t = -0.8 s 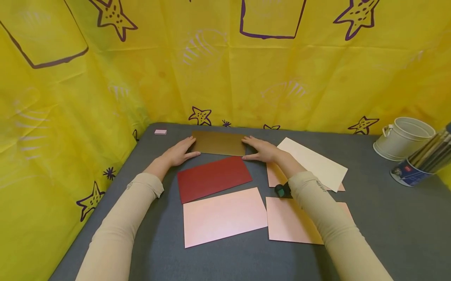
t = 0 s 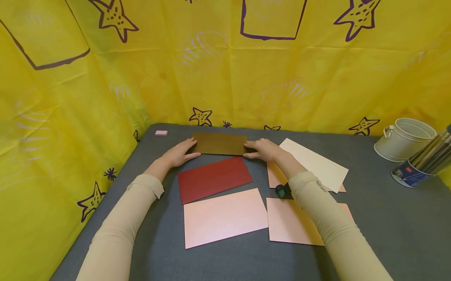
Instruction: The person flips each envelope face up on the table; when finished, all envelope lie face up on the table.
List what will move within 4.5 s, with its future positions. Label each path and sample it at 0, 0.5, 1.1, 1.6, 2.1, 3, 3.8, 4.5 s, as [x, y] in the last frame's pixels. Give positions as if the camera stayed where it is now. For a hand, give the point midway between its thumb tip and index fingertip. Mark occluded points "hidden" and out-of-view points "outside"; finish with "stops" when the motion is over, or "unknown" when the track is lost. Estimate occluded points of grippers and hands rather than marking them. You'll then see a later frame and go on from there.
left hand: [194, 148] [193, 145] [189, 134] [187, 130] [188, 140] [187, 142] [189, 147] [191, 148]
right hand: [241, 152] [244, 148] [247, 137] [247, 133] [247, 141] [244, 142] [241, 146] [241, 147]

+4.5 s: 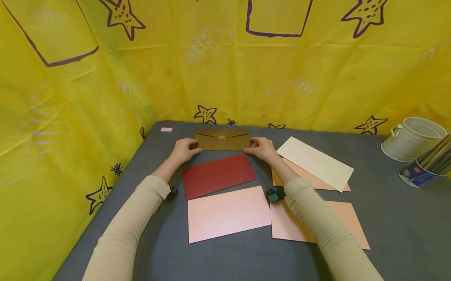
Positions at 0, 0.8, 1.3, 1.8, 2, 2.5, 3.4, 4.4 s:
red envelope: [218, 176] [218, 176] [218, 176] [218, 176] [218, 176] [218, 176] [218, 173] [218, 162]
left hand: [196, 145] [196, 147] [195, 161] [191, 182] unknown
right hand: [246, 145] [247, 144] [245, 150] [243, 163] [242, 168] [243, 170] [245, 173] [248, 157]

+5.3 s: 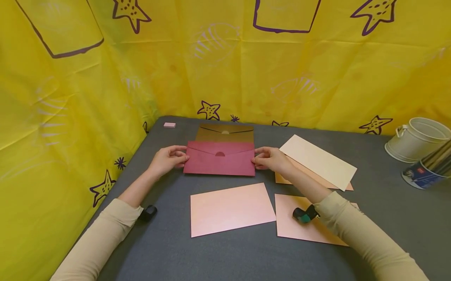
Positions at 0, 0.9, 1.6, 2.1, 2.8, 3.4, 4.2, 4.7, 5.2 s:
pink envelope: [231, 209] [231, 209] [231, 209] [231, 209] [231, 209] [232, 210] [232, 205] [230, 197] [228, 187]
left hand: [184, 154] [186, 159] [194, 160] [208, 192] [210, 215] [211, 216] [207, 214] [198, 203] [192, 187]
right hand: [251, 157] [250, 158] [250, 158] [252, 182] [257, 206] unknown

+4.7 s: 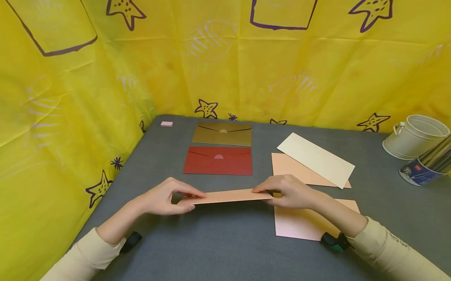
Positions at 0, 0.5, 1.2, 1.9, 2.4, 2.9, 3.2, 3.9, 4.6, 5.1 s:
pink envelope: [228, 197] [226, 187] [224, 185] [215, 195] [215, 195] stops
left hand: [196, 204] [190, 187] [184, 178] [178, 184] [178, 186] [177, 187] [178, 187] [240, 166] [286, 147] [286, 153]
right hand: [257, 198] [260, 191] [256, 188] [250, 198] [250, 199] [251, 199] [253, 200] [287, 174] [327, 167] [333, 173]

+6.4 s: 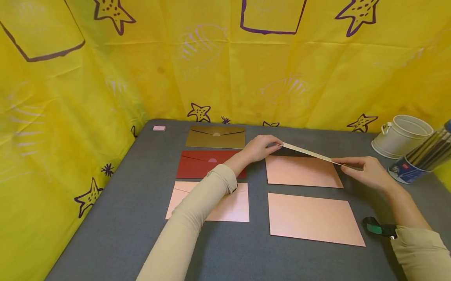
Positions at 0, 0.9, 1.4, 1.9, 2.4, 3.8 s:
cream-white envelope: [308, 153] [311, 151] [308, 141] [292, 137] [284, 142] [281, 141]
left hand: [281, 146] [274, 148] [270, 143] [258, 139] [252, 142] [248, 147]
right hand: [337, 165] [335, 158] [331, 154] [319, 145] [312, 144] [306, 148]

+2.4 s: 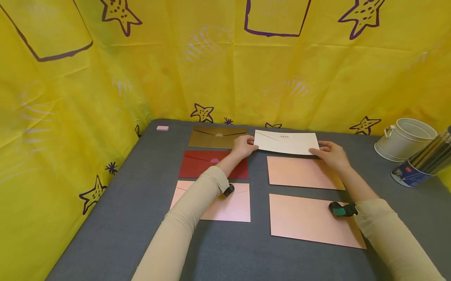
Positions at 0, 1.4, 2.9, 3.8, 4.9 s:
left hand: [254, 143] [250, 148] [272, 162] [276, 176] [277, 178]
right hand: [314, 146] [308, 150] [316, 158] [321, 177] [323, 179]

